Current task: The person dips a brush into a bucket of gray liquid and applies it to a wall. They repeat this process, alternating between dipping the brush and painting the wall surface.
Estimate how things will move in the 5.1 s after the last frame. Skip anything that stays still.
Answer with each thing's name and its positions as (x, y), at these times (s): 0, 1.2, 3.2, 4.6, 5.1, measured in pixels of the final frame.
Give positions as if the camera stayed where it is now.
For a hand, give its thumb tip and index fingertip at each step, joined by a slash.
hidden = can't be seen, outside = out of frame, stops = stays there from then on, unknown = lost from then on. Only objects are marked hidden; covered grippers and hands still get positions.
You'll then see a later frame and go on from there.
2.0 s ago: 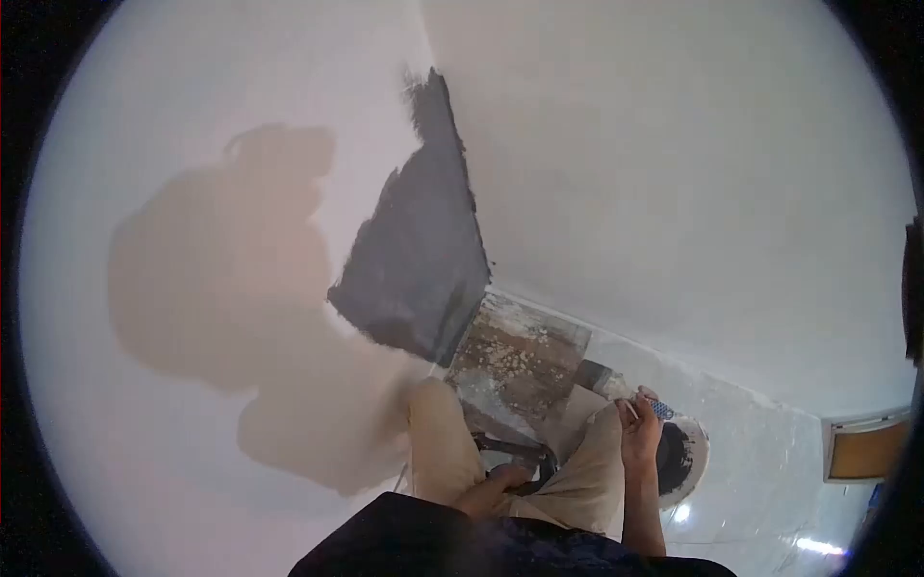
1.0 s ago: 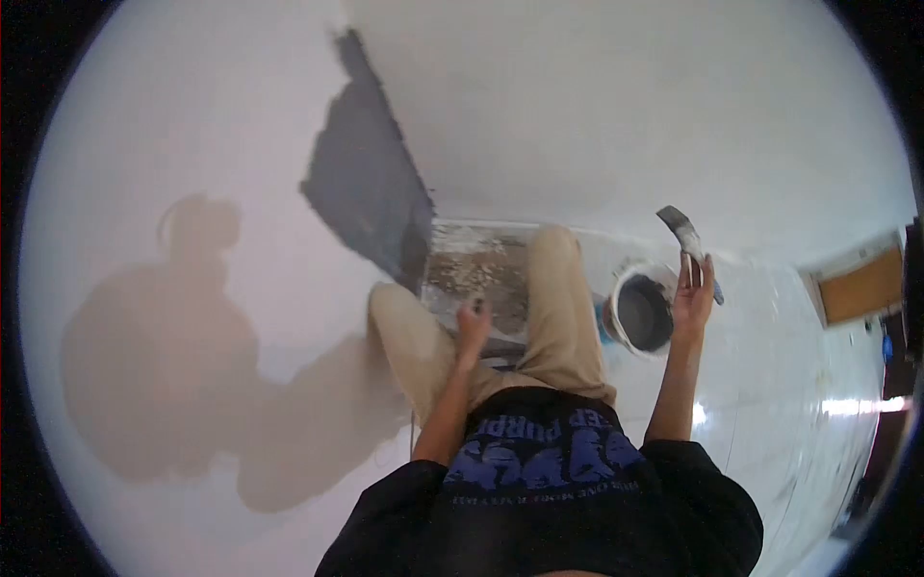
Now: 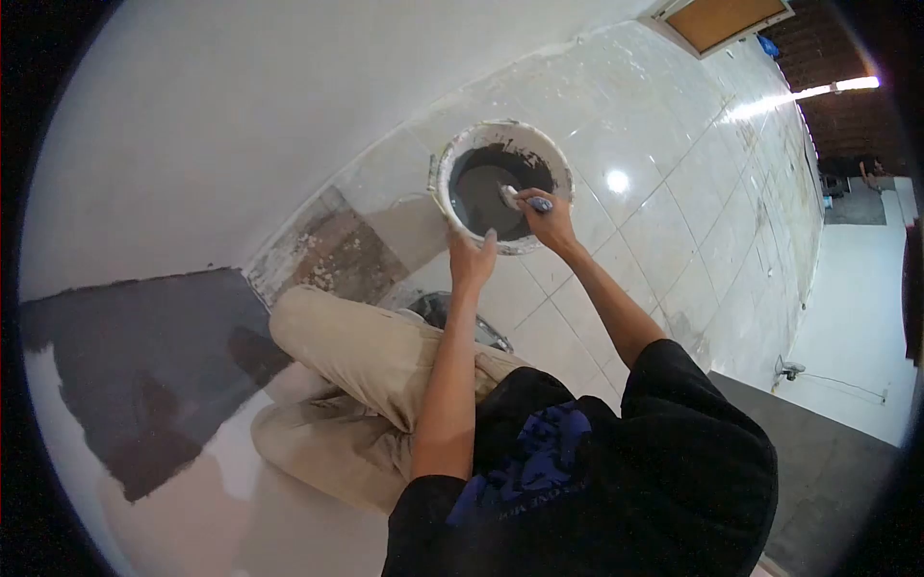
paintbrush with blue patterned handle: (523, 201) (517, 188) (530, 182) hidden hidden
white paint bucket: (501, 188) (496, 191) (483, 216) (460, 186) (460, 186)
left hand: (496, 232)/(450, 212) (491, 230)/(452, 228) (453, 249)/(431, 220) (291, 339)/(277, 323) (298, 329)/(280, 312)
right hand: (523, 207)/(518, 201) (520, 187)/(516, 182) (548, 180)/(537, 179) unknown

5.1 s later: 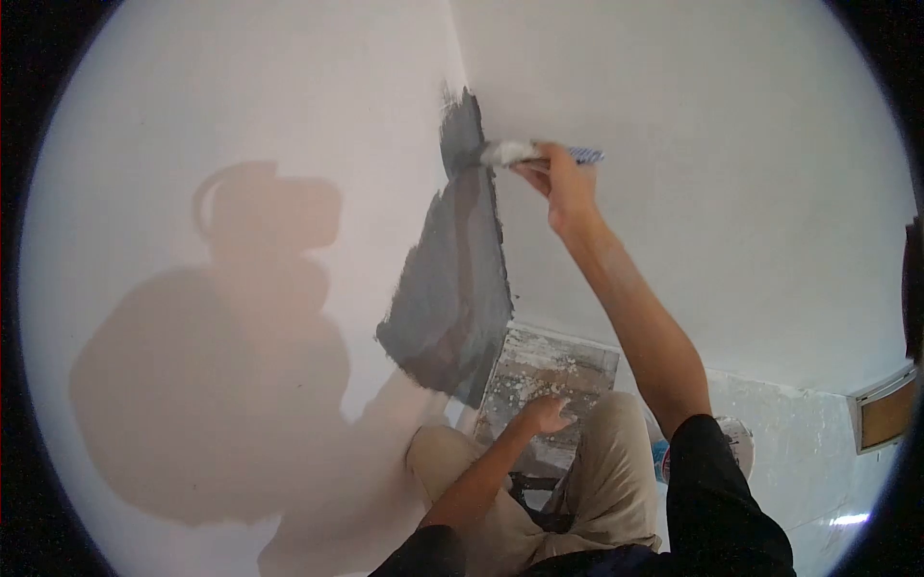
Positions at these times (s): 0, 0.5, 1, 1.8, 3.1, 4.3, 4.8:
paintbrush with blue patterned handle: (531, 153) (537, 117) (521, 77) (503, 87) (525, 155) (506, 78) (525, 113)
right hand: (537, 144)/(528, 147) (551, 109)/(540, 111) (541, 70)/(529, 71) (515, 73)/(508, 79) (535, 143)/(527, 146) (512, 70)/(505, 70) (517, 108)/(526, 107)

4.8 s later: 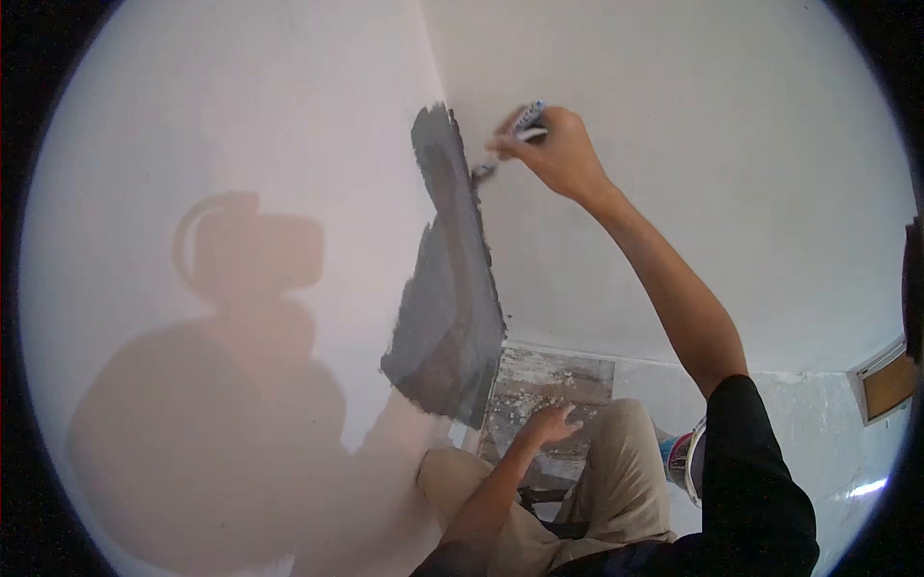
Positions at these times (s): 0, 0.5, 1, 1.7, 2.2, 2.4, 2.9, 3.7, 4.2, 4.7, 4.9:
paintbrush with blue patterned handle: (508, 143) (494, 180) (469, 116) (448, 81) (446, 72) (455, 66) (444, 51) (447, 92) (470, 81) (460, 75) (470, 36)
right hand: (500, 139)/(509, 137) (498, 179)/(501, 173) (468, 109)/(473, 109) (446, 77)/(451, 77) (443, 64)/(447, 61) (450, 61)/(458, 57) (439, 46)/(449, 41) (444, 83)/(451, 79) (470, 71)/(486, 75) (460, 61)/(477, 61) (477, 20)/(488, 28)

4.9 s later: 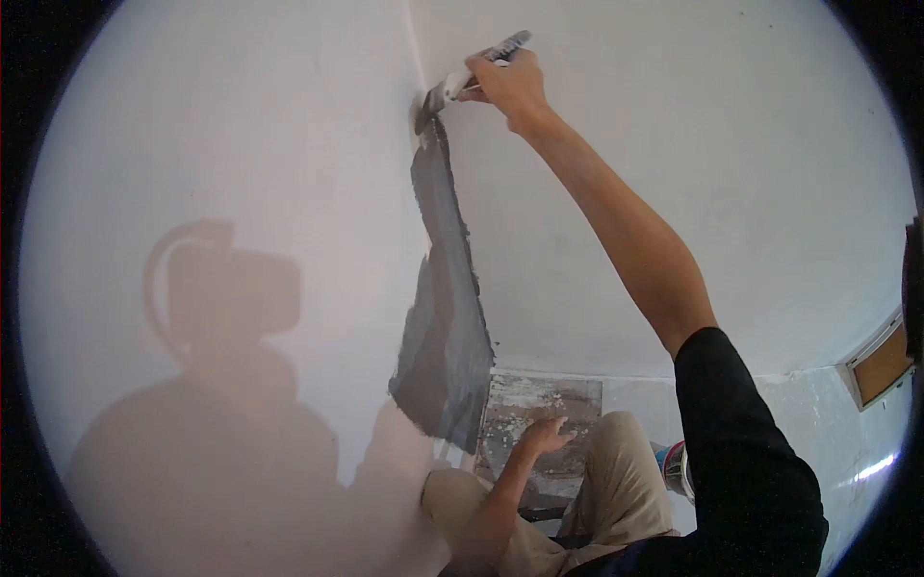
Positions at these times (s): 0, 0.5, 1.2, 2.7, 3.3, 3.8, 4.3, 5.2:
paintbrush with blue patterned handle: (466, 76) (476, 80) (496, 166) (451, 99) (448, 139) (461, 167) (462, 130) (675, 241)
right hand: (474, 62)/(482, 69) (477, 70)/(480, 76) (492, 152)/(500, 159) (456, 82)/(477, 82) (454, 124)/(467, 130) (469, 154)/(482, 160) (473, 109)/(486, 111) (686, 234)/(680, 232)

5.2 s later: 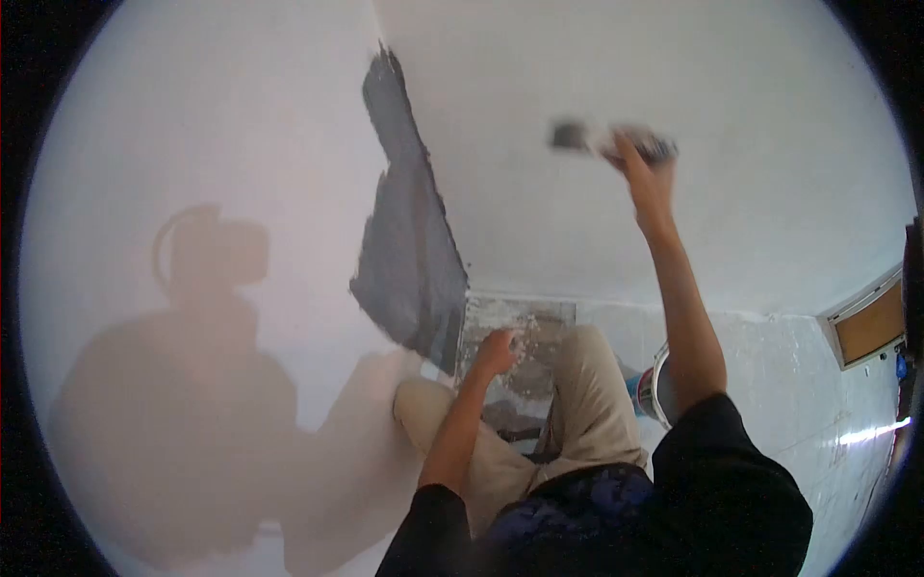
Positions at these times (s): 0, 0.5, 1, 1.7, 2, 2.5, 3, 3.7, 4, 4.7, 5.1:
paintbrush with blue patterned handle: (611, 143) (709, 374) (692, 399) (682, 381) (687, 384) (674, 387) (708, 393) (700, 405) (722, 397) (505, 166) (447, 153)
white paint bucket: (657, 388) (657, 388) (657, 388) (709, 372) (706, 373) (702, 375) stops
left hand: (523, 347)/(520, 333) (646, 378)/(647, 367) (668, 407)/(654, 383) (676, 401)/(657, 379) (676, 401)/(655, 383) (674, 400)/(653, 384) (679, 400)/(669, 390) (652, 378)/(651, 347) (531, 373)/(526, 350) (533, 363)/(520, 344) (536, 358)/(522, 340)
right hand: (621, 136)/(617, 136) (719, 382)/(711, 377) (692, 412)/(690, 402) (682, 391)/(680, 381) (687, 384)/(686, 380) (675, 401)/(671, 389) (710, 396)/(710, 395) (707, 403)/(703, 400) (730, 399)/(723, 393) (526, 162)/(514, 161) (458, 145)/(454, 147)

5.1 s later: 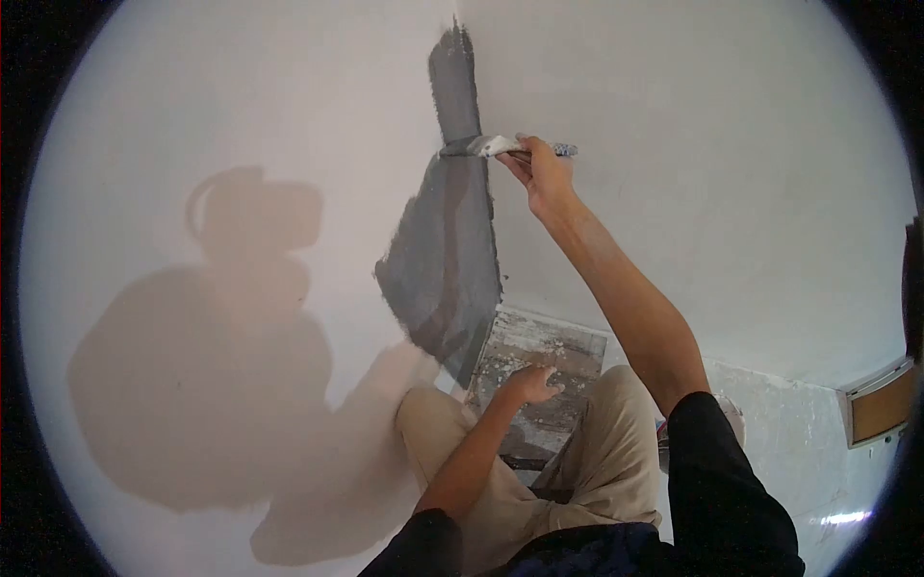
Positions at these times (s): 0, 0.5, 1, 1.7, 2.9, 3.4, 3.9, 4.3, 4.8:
paintbrush with blue patterned handle: (510, 146) (513, 144) (519, 101) (519, 98) (497, 73) (504, 83) (511, 86) (492, 42) (493, 151)
right hand: (523, 139)/(518, 141) (522, 134)/(517, 137) (534, 92)/(527, 94) (532, 88)/(525, 91) (512, 61)/(506, 69) (519, 68)/(515, 75) (520, 72)/(519, 78) (504, 29)/(501, 37) (508, 153)/(492, 153)

